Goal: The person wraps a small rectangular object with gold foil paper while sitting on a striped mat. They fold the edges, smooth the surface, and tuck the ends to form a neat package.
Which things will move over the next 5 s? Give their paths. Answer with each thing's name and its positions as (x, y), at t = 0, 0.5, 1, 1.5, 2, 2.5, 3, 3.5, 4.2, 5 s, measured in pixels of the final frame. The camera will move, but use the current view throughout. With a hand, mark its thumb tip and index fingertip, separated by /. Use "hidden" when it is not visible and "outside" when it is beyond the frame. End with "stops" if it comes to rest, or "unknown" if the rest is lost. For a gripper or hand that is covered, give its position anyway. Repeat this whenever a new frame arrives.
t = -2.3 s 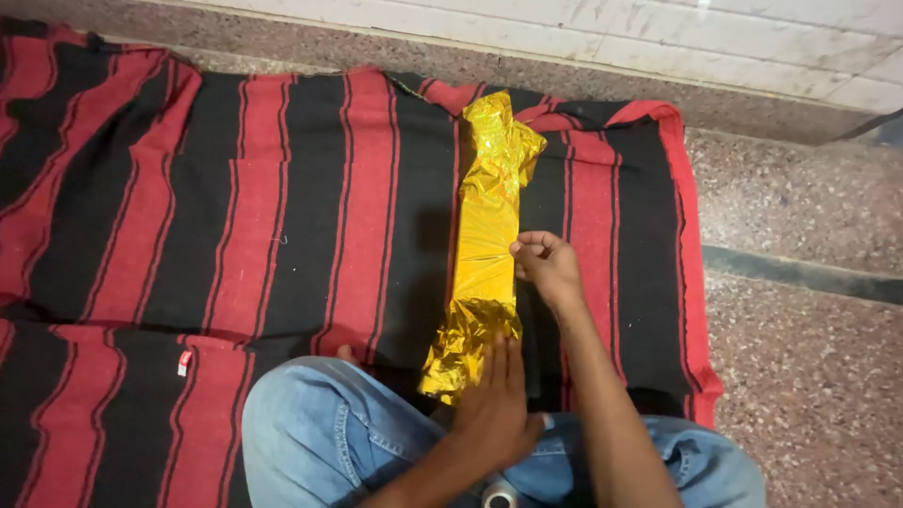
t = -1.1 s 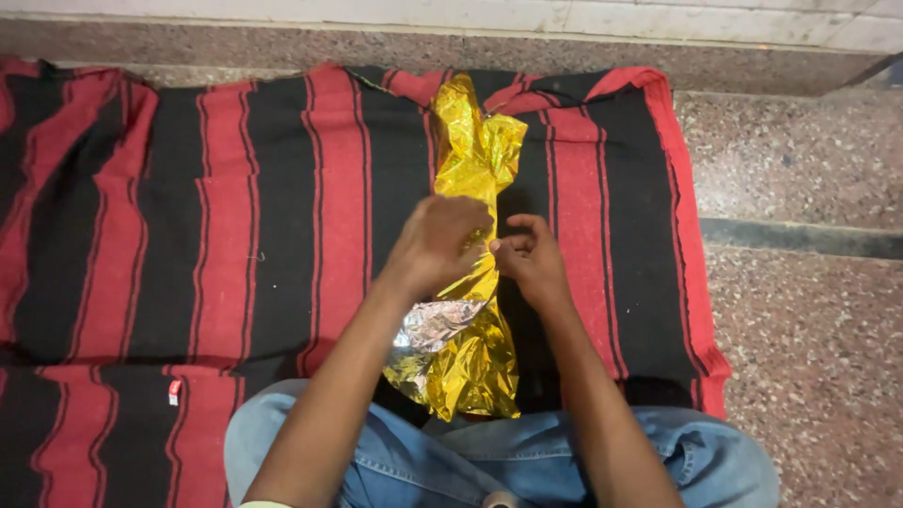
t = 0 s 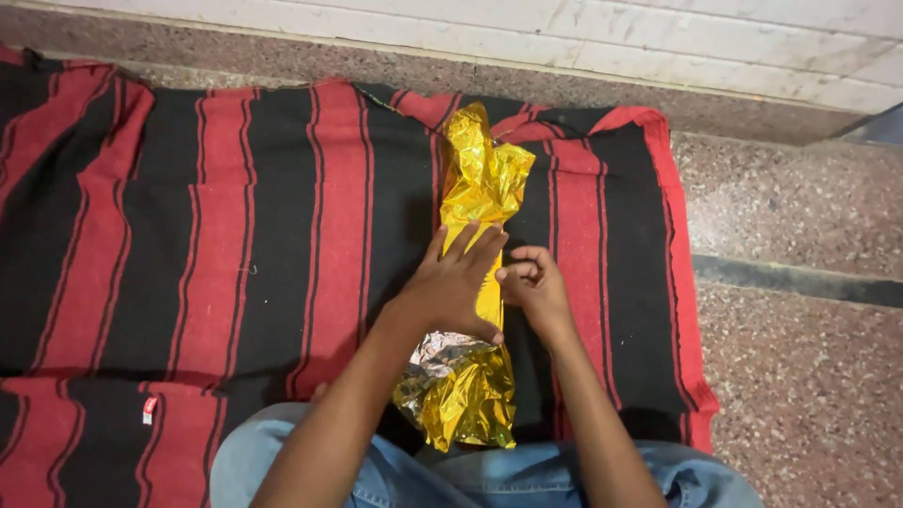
right hand: (505, 275)/(516, 255) (510, 273)/(512, 252) (709, 30)/(688, 34) (720, 15)/(706, 26) (522, 289)/(520, 295) (510, 284)/(517, 294) (503, 284)/(518, 296) (519, 282)/(517, 295) (523, 288)/(518, 294) (515, 292)/(508, 301)

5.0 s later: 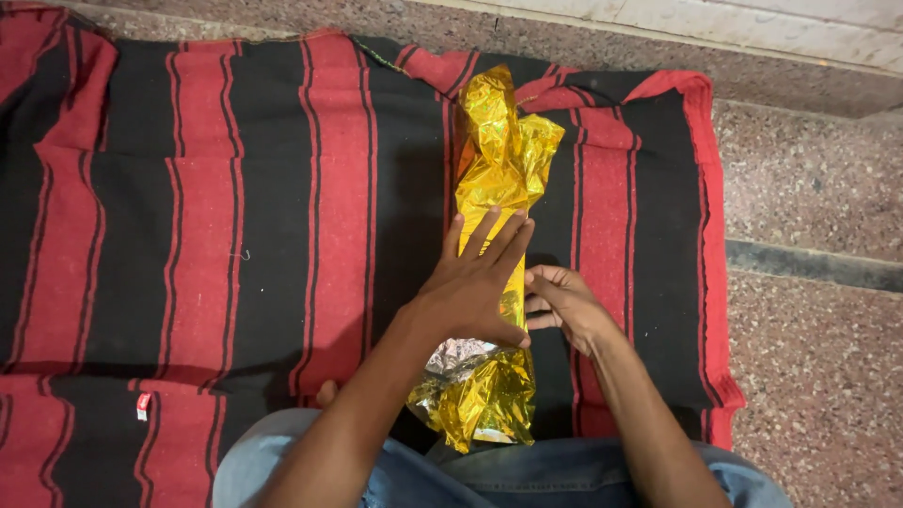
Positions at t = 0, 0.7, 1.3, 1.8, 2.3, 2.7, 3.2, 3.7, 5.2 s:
gold foil-wrapped box: (490, 258) (485, 258) (487, 255) (486, 252) (487, 254) (488, 252) (490, 246) (500, 262) (467, 259)
left hand: (519, 348)/(524, 224) (518, 344)/(522, 220) (521, 343)/(521, 220) (519, 341)/(521, 217) (520, 343)/(522, 219) (523, 344)/(522, 219) (523, 336)/(522, 210) (528, 298)/(524, 215) (452, 267)/(431, 253)
right hand: (526, 275)/(518, 283) (520, 274)/(507, 290) (520, 271)/(528, 271) (520, 270)/(508, 313) (525, 268)/(522, 288) (509, 267)/(533, 249) (536, 273)/(548, 239) (575, 317)/(575, 294) (533, 311)/(523, 277)

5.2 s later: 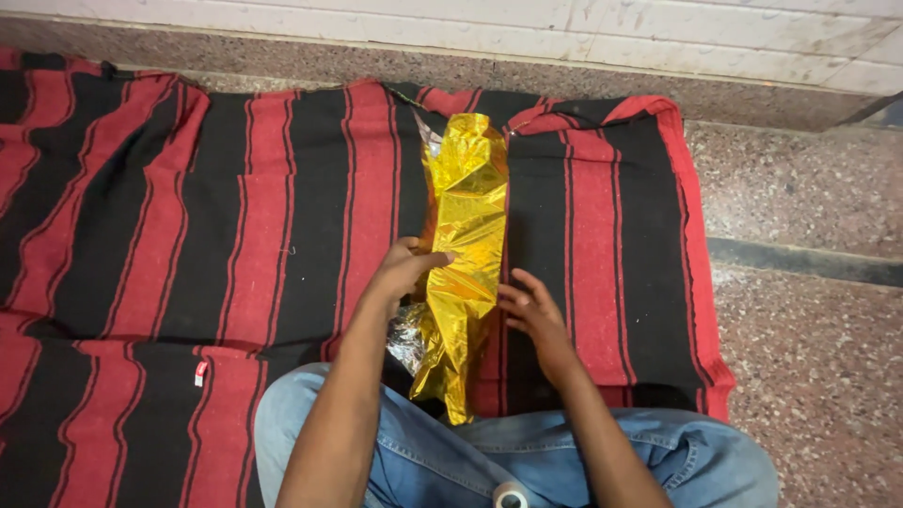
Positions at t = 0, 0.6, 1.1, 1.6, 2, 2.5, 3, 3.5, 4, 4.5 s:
gold foil-wrapped box: (466, 254) (527, 262) (524, 261) (520, 255) (524, 257) (521, 259) (520, 256) (543, 310) (561, 291) (555, 308)
left hand: (451, 257)/(437, 251) (504, 266)/(498, 256) (503, 270)/(505, 263) (488, 293)/(470, 307) (502, 294)/(485, 286) (506, 316)/(492, 285) (506, 312)/(494, 277) (486, 293)/(491, 287) (494, 285)/(513, 277) (499, 263)/(519, 254)
right hand: (521, 297)/(516, 273) (549, 282)/(559, 261) (541, 289)/(557, 263) (534, 307)/(548, 287) (550, 301)/(554, 278) (533, 317)/(564, 273) (570, 296)/(551, 275) (642, 306)/(600, 287) (629, 308)/(597, 294) (615, 327)/(607, 307)

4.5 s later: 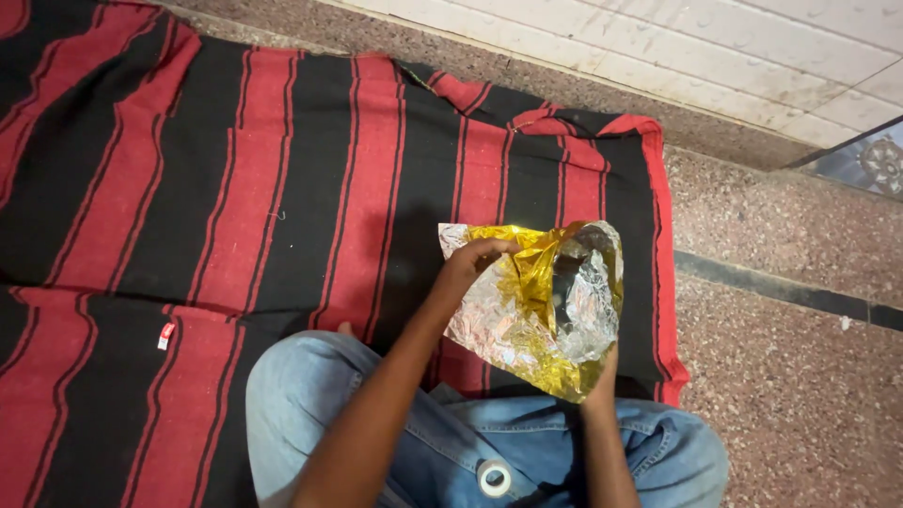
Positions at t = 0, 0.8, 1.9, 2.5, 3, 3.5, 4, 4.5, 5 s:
gold foil-wrapped box: (543, 296) (548, 284) (567, 287) (572, 303) (581, 292) (614, 297) (608, 293) (601, 290) (594, 277)
left hand: (501, 248)/(520, 242) (532, 253)/(540, 248) (520, 269)/(538, 247) (569, 285)/(571, 238) (667, 257)/(666, 252) (659, 237)/(663, 232) (670, 216)/(672, 218) (664, 201)/(671, 196) (634, 185)/(633, 168)
right hand: (594, 319)/(584, 302) (515, 330)/(548, 317) (572, 338)/(577, 315) (565, 330)/(579, 304) (536, 313)/(553, 293) (717, 324)/(734, 260) (685, 304)/(717, 258) (681, 310)/(699, 259) (695, 333)/(710, 298)

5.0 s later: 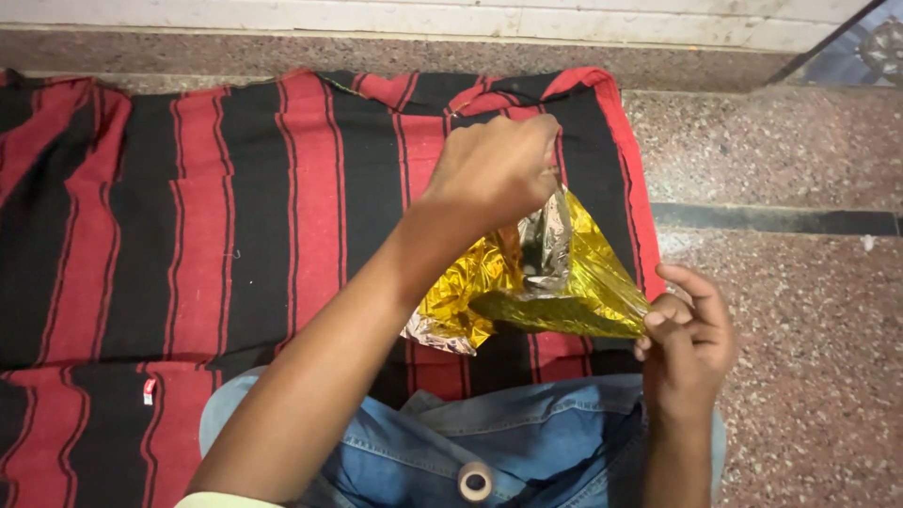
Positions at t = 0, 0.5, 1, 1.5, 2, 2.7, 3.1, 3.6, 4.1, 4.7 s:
gold foil-wrapped box: (529, 275) (545, 277) (547, 271) (545, 263) (529, 253) (525, 261) (527, 252) (521, 258) (514, 253) (511, 248)
left hand: (545, 168)/(542, 150) (566, 191)/(568, 168) (533, 195)/(537, 188) (535, 165)/(513, 143) (455, 254)/(467, 191) (471, 225)/(492, 162) (440, 233)/(471, 175) (498, 326)/(469, 264) (513, 323)/(462, 254) (526, 320)/(467, 237)
right hand: (657, 317)/(668, 274) (602, 334)/(620, 298) (523, 327)/(527, 302) (546, 317)/(548, 293) (642, 252)/(603, 207) (629, 245)/(552, 201) (624, 271)/(631, 211) (571, 332)/(565, 271) (554, 310)/(562, 291) (548, 314)/(556, 300)

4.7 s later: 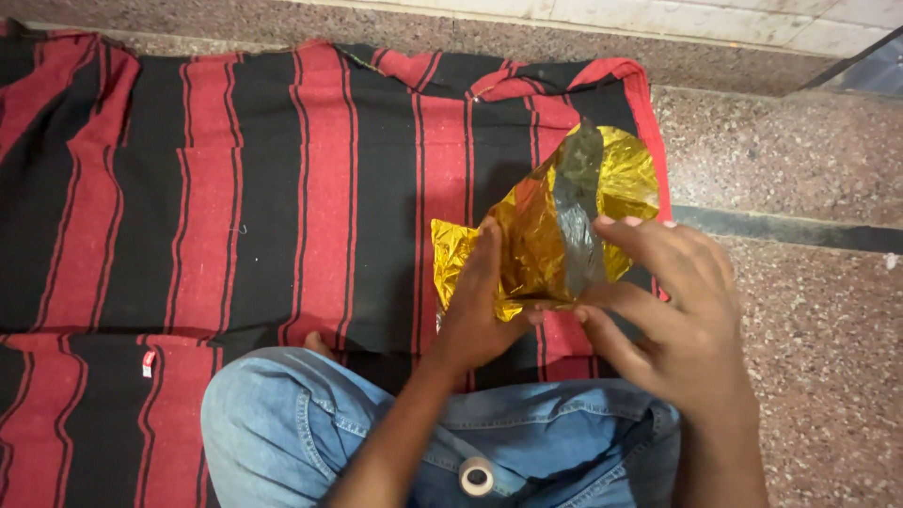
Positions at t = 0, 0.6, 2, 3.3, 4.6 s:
gold foil-wrapped box: (542, 240) (544, 242) (536, 272) (530, 292) (528, 305)
left hand: (547, 314)/(490, 225) (526, 306)/(490, 184) (544, 318)/(549, 228) (556, 304)/(556, 233) (557, 283)/(559, 264)
right hand: (584, 311)/(595, 298) (583, 310)/(595, 294) (572, 238)/(579, 224) (569, 272)/(571, 259) (548, 240)/(552, 234)

